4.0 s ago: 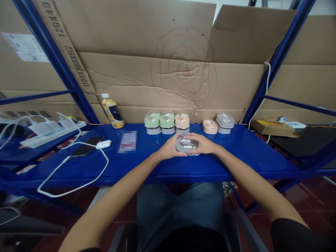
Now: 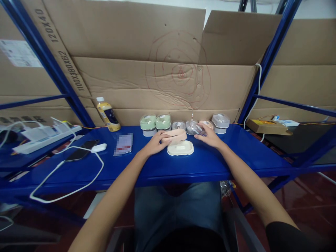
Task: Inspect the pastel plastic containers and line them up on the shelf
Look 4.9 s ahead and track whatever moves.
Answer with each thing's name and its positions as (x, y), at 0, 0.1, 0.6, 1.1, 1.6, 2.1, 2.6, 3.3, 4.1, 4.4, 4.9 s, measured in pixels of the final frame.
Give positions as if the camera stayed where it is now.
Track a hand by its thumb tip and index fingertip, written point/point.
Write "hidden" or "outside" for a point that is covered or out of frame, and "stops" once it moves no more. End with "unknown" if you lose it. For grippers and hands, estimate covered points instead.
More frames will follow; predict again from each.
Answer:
peach oval plastic container: (176, 137) (180, 143) (183, 145) (184, 146) (192, 131) (204, 121) stops
grey oval plastic container: (179, 126) (179, 126) (179, 126) (179, 126) (179, 126) (179, 126) (175, 129) (177, 143) (178, 139) (176, 136) (181, 143)
left hand: (172, 141)/(173, 139) (176, 145)/(178, 142) (182, 155)/(176, 130) (181, 155)/(179, 131) (178, 146)/(175, 132) (177, 146)/(176, 134) (175, 143)/(173, 134) (180, 151)/(174, 129) (177, 143)/(176, 140) (172, 141)/(172, 139) (181, 154)/(177, 137)
right hand: (194, 136)/(195, 124) (192, 141)/(192, 127) (184, 151)/(181, 135) (183, 154)/(180, 136) (192, 139)/(193, 124) (200, 121)/(208, 116) (176, 138)/(177, 126) (183, 143)/(181, 129) (191, 130)/(193, 122) (190, 135)/(191, 122) (188, 148)/(181, 131)

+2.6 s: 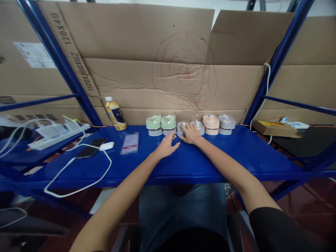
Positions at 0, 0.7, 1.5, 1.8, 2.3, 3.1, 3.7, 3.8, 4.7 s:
grey oval plastic container: (182, 129) (185, 142) (184, 139) (182, 136) (188, 143) (186, 143) stops
left hand: (179, 143)/(178, 133) (184, 151)/(179, 129) (181, 143)/(180, 140) (177, 141)/(176, 139) (186, 154)/(182, 137) (186, 153)/(178, 129) (185, 152)/(178, 130) (185, 152)/(178, 130) (177, 142)/(177, 134)
right hand: (180, 138)/(181, 125) (188, 143)/(186, 129) (195, 130)/(197, 122) (195, 135)/(196, 122) (193, 149)/(186, 131) (189, 151)/(179, 135) (187, 150)/(179, 135) (187, 151)/(179, 135) (191, 150)/(188, 135)

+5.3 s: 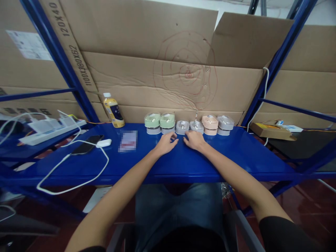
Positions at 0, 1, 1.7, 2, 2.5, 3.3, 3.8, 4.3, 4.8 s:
green oval plastic container: (167, 120) (168, 119) (184, 144) (184, 145) (180, 133) (186, 145) stops
left hand: (179, 140)/(177, 139) (160, 130)/(160, 128) (183, 154)/(181, 132) (182, 153)/(182, 133) (176, 137)/(177, 137) (184, 156)/(184, 138) (186, 158)/(181, 130) stops
right hand: (184, 138)/(186, 137) (166, 124)/(171, 113) (184, 154)/(181, 134) (187, 142)/(186, 130) (195, 130)/(196, 124) (191, 146)/(186, 132) (188, 152)/(183, 135) (185, 151)/(181, 136) (185, 151)/(180, 137)

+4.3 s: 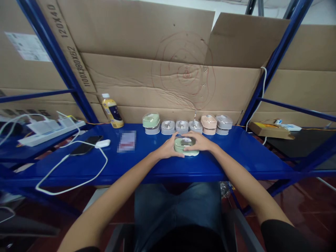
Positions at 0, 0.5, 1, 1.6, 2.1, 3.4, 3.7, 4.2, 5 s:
green oval plastic container: (186, 146) (187, 146) (187, 146) (185, 146) (182, 139) (196, 121) stops
green oval plastic container: (151, 120) (151, 120) (151, 120) (151, 120) (151, 120) (183, 139) (183, 143) (179, 130) (184, 144)
left hand: (184, 158)/(180, 131) (185, 158)/(180, 131) (186, 158)/(180, 130) (184, 158)/(183, 135) (178, 147)/(175, 130) (182, 148)/(182, 131) (180, 154)/(181, 131) (173, 136)/(175, 134) (182, 155)/(180, 131)
right hand: (184, 151)/(180, 136) (184, 151)/(179, 137) (185, 152)/(180, 137) (182, 154)/(179, 137) (187, 149)/(184, 131) (184, 151)/(181, 128) (184, 150)/(182, 132) (194, 130)/(195, 123) (184, 154)/(178, 136)

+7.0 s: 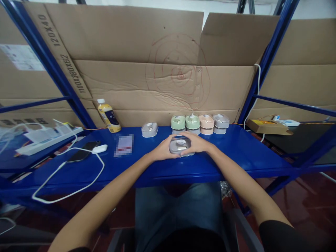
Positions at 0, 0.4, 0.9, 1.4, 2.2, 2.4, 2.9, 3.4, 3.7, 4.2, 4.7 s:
grey oval plastic container: (180, 145) (178, 146) (163, 128) (178, 144) (179, 143) (179, 144) (172, 147) (165, 133) (165, 129) stops
grey oval plastic container: (150, 130) (150, 130) (150, 130) (150, 130) (150, 130) (150, 130) (150, 130) (150, 130) (148, 130) (147, 134) (179, 147)
left hand: (180, 157)/(180, 136) (176, 153)/(179, 142) (162, 134)/(162, 133) (179, 154)/(174, 134) (180, 151)/(175, 136) (180, 153)/(176, 138) (172, 157)/(169, 139) (164, 138)/(162, 131) (158, 130)/(157, 121) (155, 140)/(146, 132) (179, 159)/(182, 139)
right hand: (181, 156)/(176, 135) (187, 133)/(189, 124) (194, 125)/(195, 121) (181, 152)/(176, 135) (179, 151)/(173, 135) (181, 153)/(173, 136) (175, 156)/(172, 137) (179, 140)/(181, 134) (180, 139)/(181, 134) (181, 139)/(182, 136) (177, 157)/(173, 135)

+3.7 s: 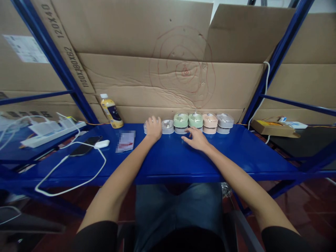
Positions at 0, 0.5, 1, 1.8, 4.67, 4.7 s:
grey oval plastic container: (198, 129) (198, 129) (198, 129) (198, 129) (187, 130) (185, 130)
peach oval plastic container: (210, 120) (210, 120) (210, 120) (210, 120) (200, 121) (199, 120)
grey oval plastic container: (181, 130) (181, 130) (181, 130) hidden (172, 130) (170, 130)
green oval plastic container: (195, 120) (195, 120) (195, 120) (195, 120) (186, 121) (184, 120)
green oval plastic container: (181, 120) (181, 120) (181, 120) (181, 120) (171, 120) (170, 120)
grey oval plastic container: (167, 127) (167, 127) (167, 127) (167, 127) (158, 130) (157, 131)
grey oval plastic container: (150, 127) (149, 131) (183, 146) (180, 135) (158, 120) (156, 121)
peach oval plastic container: (209, 130) (209, 130) (209, 130) hidden (200, 130) (199, 130)
grey oval plastic container: (225, 120) (225, 120) (225, 120) (225, 120) (215, 121) (213, 121)
grey oval plastic container: (224, 130) (224, 130) (224, 130) (224, 130) (214, 131) (212, 130)
left hand: (161, 128)/(159, 119) (157, 137)/(148, 129) (180, 158)/(184, 137) (177, 138)/(179, 136) (153, 115)/(152, 120) (152, 115)/(150, 120)
right hand: (182, 137)/(183, 133) (183, 138)/(184, 135) (179, 156)/(176, 133) (195, 128)/(196, 123) (217, 119)/(217, 118) (217, 119)/(217, 118)

